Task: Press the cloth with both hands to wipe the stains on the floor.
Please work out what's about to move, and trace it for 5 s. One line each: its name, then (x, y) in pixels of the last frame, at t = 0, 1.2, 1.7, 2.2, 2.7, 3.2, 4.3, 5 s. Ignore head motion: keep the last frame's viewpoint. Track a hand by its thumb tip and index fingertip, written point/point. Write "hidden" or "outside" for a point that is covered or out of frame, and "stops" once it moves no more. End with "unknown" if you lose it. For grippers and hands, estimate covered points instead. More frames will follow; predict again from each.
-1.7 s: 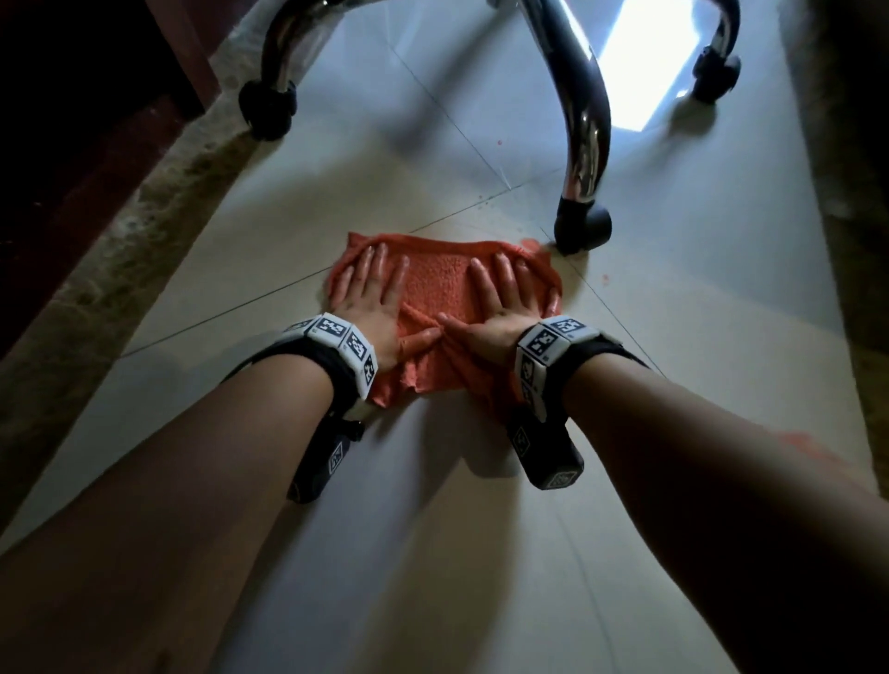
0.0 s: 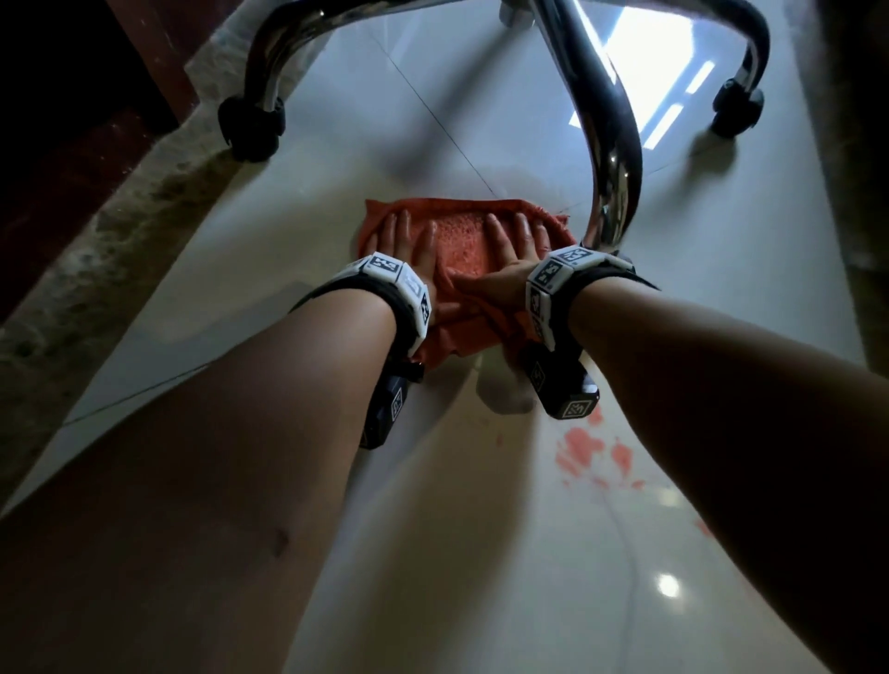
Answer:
orange-red cleaning cloth: (463, 275) (602, 381) (666, 442) (714, 337) (732, 295) (736, 342) (832, 670) outside
left hand: (485, 296)/(424, 226) (597, 425)/(587, 319) (649, 474)/(649, 376) (716, 376)/(698, 277) (715, 330)/(716, 240) (743, 377)/(721, 282) outside/(812, 568) outside
right hand: (449, 275)/(493, 215) (585, 380)/(628, 312) (654, 439)/(696, 372) (712, 327)/(754, 292) (723, 289)/(767, 253) (735, 334)/(772, 301) (811, 671)/outside outside

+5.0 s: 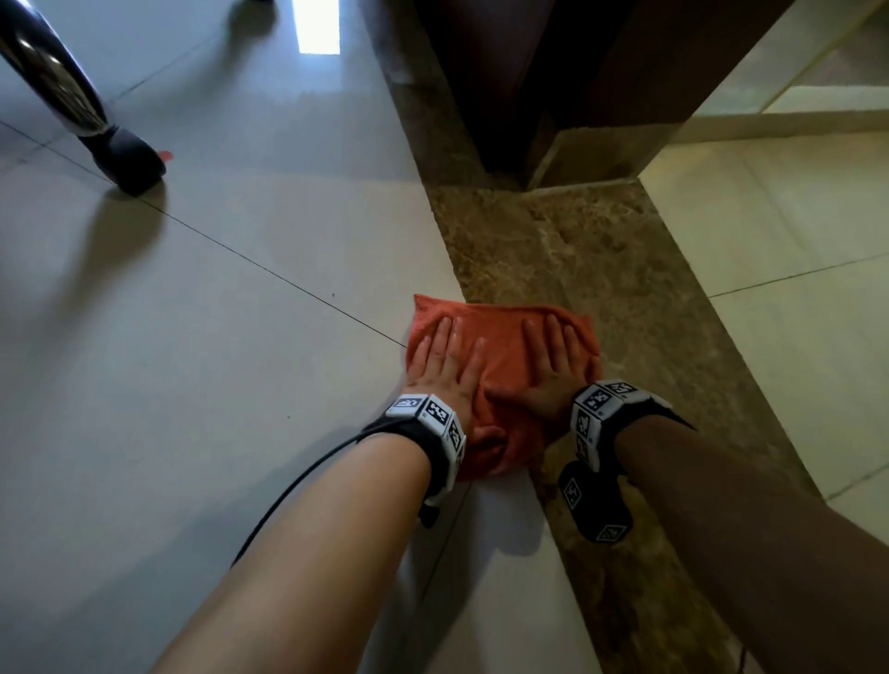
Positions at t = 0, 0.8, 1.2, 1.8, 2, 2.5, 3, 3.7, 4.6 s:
orange-red cleaning cloth: (501, 385) (399, 329) (59, 372) outside outside (368, 420) (423, 440) (269, 496) outside
left hand: (500, 426)/(477, 333) (391, 364)/(369, 273) (61, 409)/outside outside outside (364, 463)/(315, 358) (424, 476)/(374, 375) (256, 538)/(192, 441) outside
right hand: (480, 386)/(528, 320) (383, 333)/(440, 274) (26, 386)/(92, 287) outside outside (346, 430)/(413, 357) (410, 461)/(462, 383) (234, 525)/(308, 413) outside

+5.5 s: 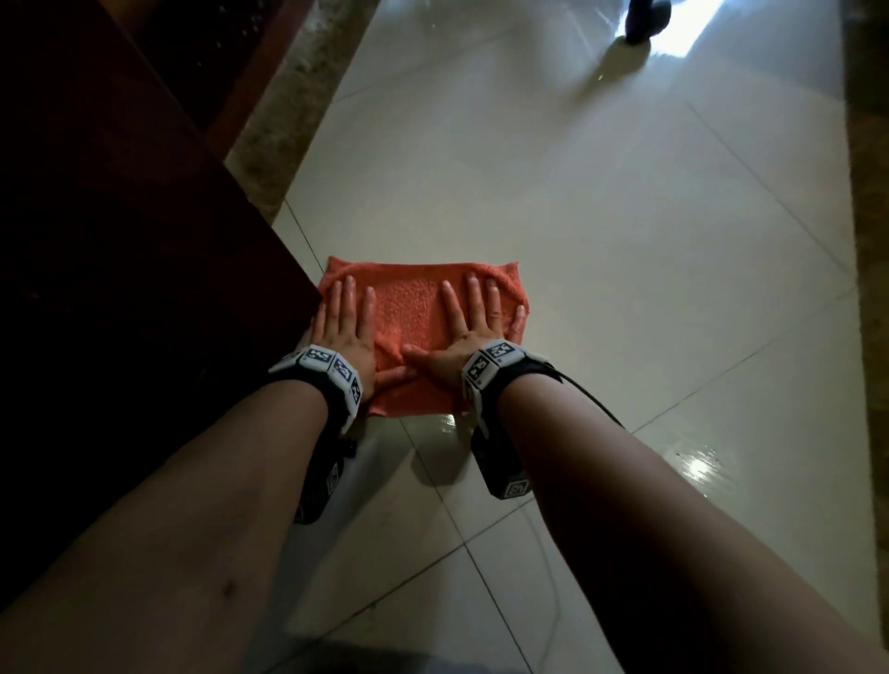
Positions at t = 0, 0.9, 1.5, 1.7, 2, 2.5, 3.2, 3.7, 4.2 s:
orange-red cleaning cloth: (417, 336) (413, 357) (467, 380) (514, 394) (599, 412) (709, 463) (720, 495) (590, 439) (353, 439)
left hand: (418, 370)/(364, 286) (418, 388)/(364, 296) (471, 406)/(420, 313) (518, 421)/(473, 323) (596, 438)/(568, 334) (705, 490)/(692, 378) (696, 518)/(705, 411) (566, 469)/(560, 367) (350, 486)/(291, 395)
right hand: (404, 349)/(446, 284) (401, 371)/(445, 303) (462, 393)/(501, 331) (510, 407)/(552, 346) (593, 424)/(642, 369) (702, 470)/(770, 432) (703, 495)/(785, 468) (578, 443)/(645, 388) (332, 458)/(381, 367)

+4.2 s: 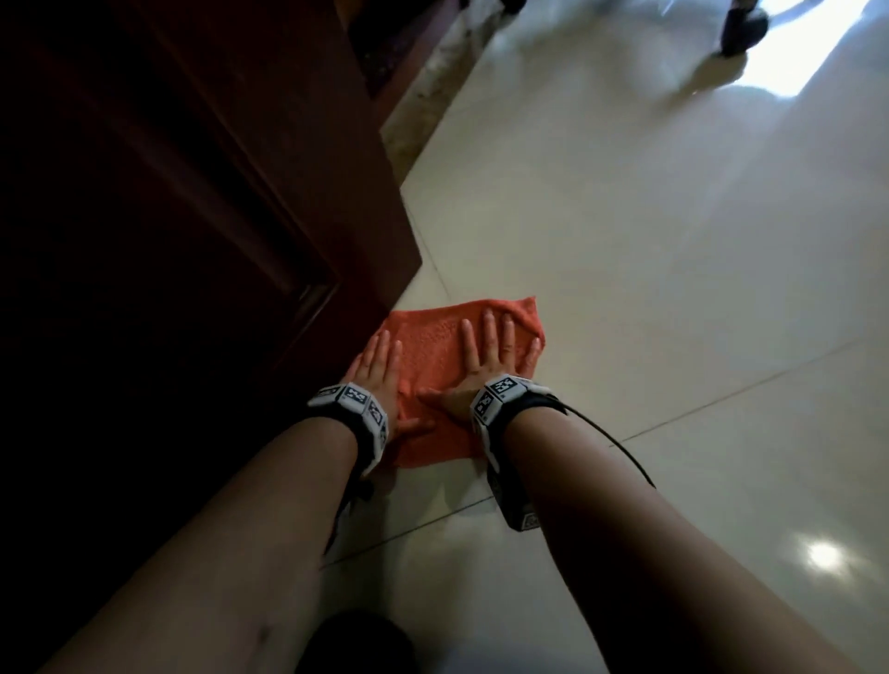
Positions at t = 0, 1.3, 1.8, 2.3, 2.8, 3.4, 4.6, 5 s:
orange-red cleaning cloth: (438, 379) (431, 445) (568, 499) outside outside (437, 471) (346, 561) (364, 599)
left hand: (432, 420)/(391, 337) (438, 487)/(413, 390) (571, 544)/(551, 424) outside/(840, 607) outside/(805, 613) (429, 516)/(405, 418) (338, 607)/(321, 491) (362, 642)/(333, 523)
right hand: (420, 389)/(467, 321) (409, 467)/(472, 394) (546, 520)/(616, 454) outside outside (412, 492)/(478, 411) (322, 586)/(397, 505) (347, 623)/(414, 537)

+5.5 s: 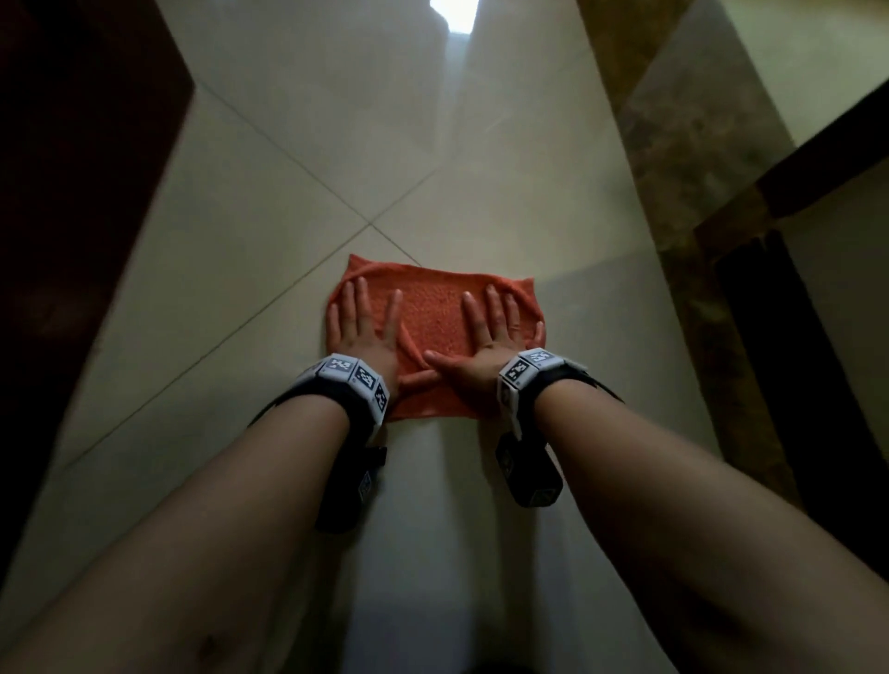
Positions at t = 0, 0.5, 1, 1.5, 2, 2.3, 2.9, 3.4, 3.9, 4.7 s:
orange-red cleaning cloth: (433, 342) (567, 350) (623, 341) (633, 381) (541, 405) (473, 430) (296, 472) (169, 539) (187, 576) (603, 552)
left hand: (435, 372)/(394, 286) (569, 376)/(547, 287) (629, 363)/(601, 286) (626, 408)/(606, 334) (528, 450)/(500, 364) (470, 473)/(405, 389) (296, 513)/(200, 431) (179, 589)/(58, 512) (198, 621)/(66, 557) (600, 582)/(537, 471)
right hand: (425, 357)/(464, 294) (558, 363)/(610, 320) (609, 347)/(660, 307) (613, 388)/(673, 341) (519, 426)/(573, 351) (460, 446)/(507, 359) (272, 503)/(338, 391) (150, 574)/(216, 443) (182, 613)/(228, 492) (599, 578)/(644, 495)

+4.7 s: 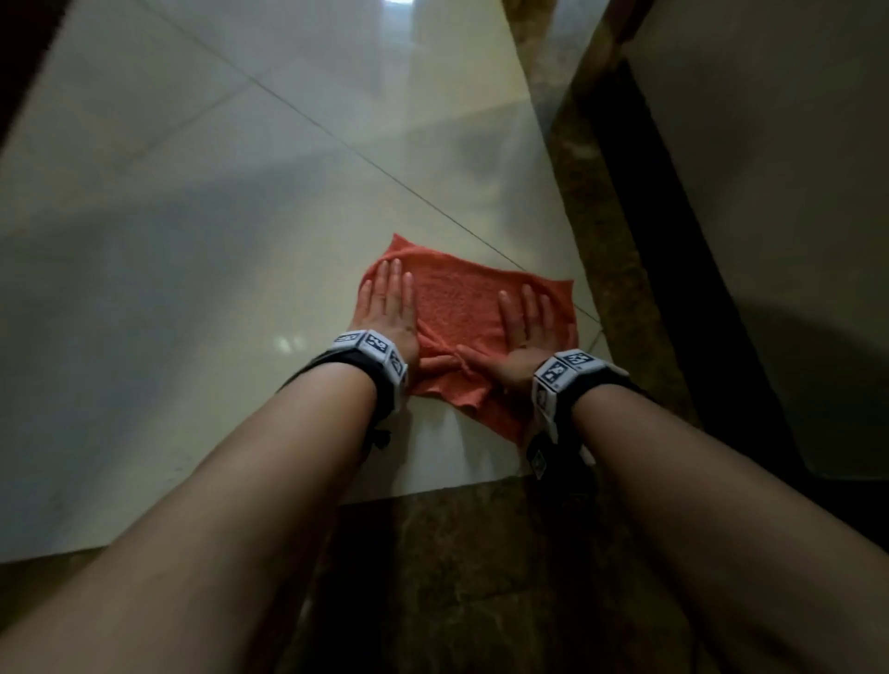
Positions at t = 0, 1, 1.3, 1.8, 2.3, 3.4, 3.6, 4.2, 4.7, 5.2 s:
orange-red cleaning cloth: (463, 333) (252, 384) (103, 423) outside outside (405, 496) (509, 497) (549, 511) (292, 538) (50, 662)
left hand: (456, 352)/(400, 268) (249, 436)/(162, 354) (109, 480)/outside (5, 494)/outside outside (410, 535)/(367, 427) (501, 538)/(477, 430) (537, 568)/(523, 458) (288, 613)/(235, 485) outside
right hand: (456, 351)/(503, 291) (235, 409)/(281, 306) (88, 463)/(131, 338) outside/(1, 364) outside (383, 534)/(435, 442) (489, 527)/(543, 445) (508, 525)/(595, 460) (257, 592)/(327, 453) outside/(72, 559)

